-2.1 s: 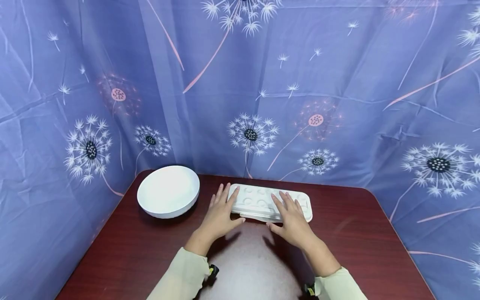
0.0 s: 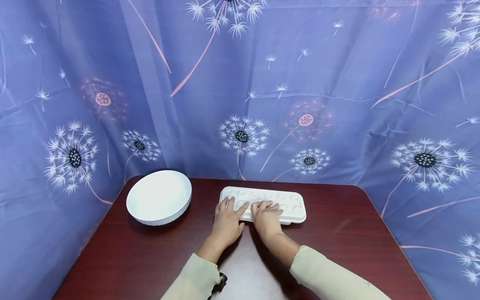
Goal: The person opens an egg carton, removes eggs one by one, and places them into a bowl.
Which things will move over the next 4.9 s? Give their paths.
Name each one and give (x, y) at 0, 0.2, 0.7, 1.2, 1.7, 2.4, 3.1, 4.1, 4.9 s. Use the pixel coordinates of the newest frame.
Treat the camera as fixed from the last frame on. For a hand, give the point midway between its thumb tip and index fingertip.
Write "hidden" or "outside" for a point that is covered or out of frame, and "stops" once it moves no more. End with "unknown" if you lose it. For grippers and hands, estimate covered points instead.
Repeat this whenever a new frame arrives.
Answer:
left hand: (249, 214) (248, 214) (247, 210) (247, 210) (248, 210) (246, 209) (237, 204) (223, 207) (224, 199)
right hand: (263, 207) (259, 205) (259, 205) (259, 205) (258, 207) (261, 212) (281, 212) (307, 216) (310, 206)

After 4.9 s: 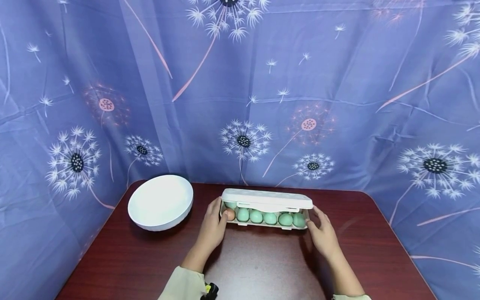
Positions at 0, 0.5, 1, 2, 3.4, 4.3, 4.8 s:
left hand: (225, 204) (224, 197) (224, 193) (223, 193) (225, 196) (224, 199) (223, 200)
right hand: (314, 212) (314, 208) (314, 204) (307, 204) (305, 202) stops

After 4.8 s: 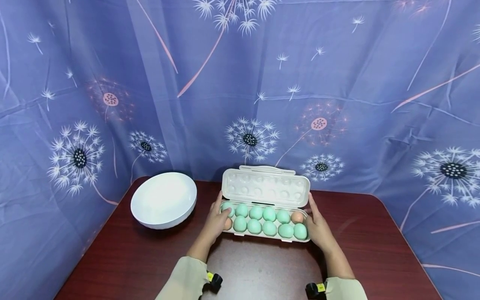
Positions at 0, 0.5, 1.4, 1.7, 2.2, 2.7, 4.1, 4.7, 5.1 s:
mint green egg: (229, 209) (229, 209) (230, 210) (230, 210) (229, 208) (229, 199) (192, 188) (184, 195) (182, 199)
left hand: (228, 199) (230, 203) (234, 209) (234, 207) (233, 204) (231, 196) (194, 185) (186, 192) (185, 196)

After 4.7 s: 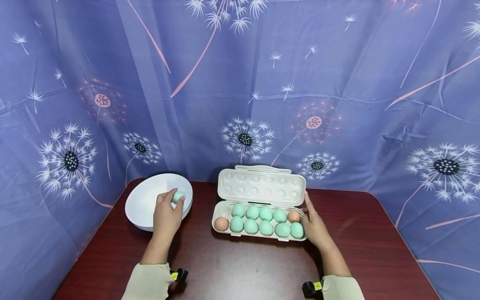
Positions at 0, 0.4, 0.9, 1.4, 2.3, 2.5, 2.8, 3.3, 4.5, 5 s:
mint green egg: (179, 197) (177, 200) (176, 204) (172, 207) (173, 207) (174, 207) (176, 208) (173, 205) stops
left hand: (181, 194) (181, 197) (179, 203) (176, 207) (177, 208) (178, 207) (179, 207) (175, 198) (217, 204) (229, 215)

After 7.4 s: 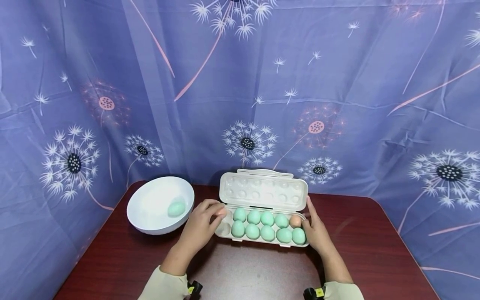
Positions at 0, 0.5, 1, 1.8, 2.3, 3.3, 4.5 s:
brown egg: (221, 212) (206, 203) (191, 198) (180, 205) (179, 209) (176, 213) (176, 211)
left hand: (227, 211) (212, 202) (196, 195) (184, 200) (185, 206) (181, 211) (182, 212)

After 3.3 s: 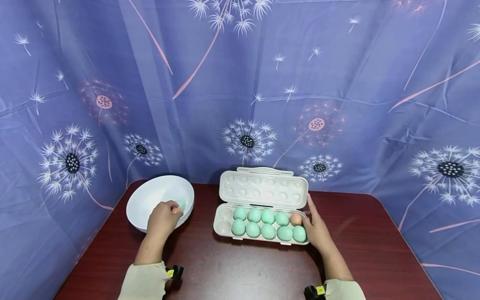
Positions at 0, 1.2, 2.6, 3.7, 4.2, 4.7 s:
brown egg: (176, 212) (176, 210) (167, 216) stops
left hand: (181, 210) (182, 211) (206, 205) (239, 224) stops

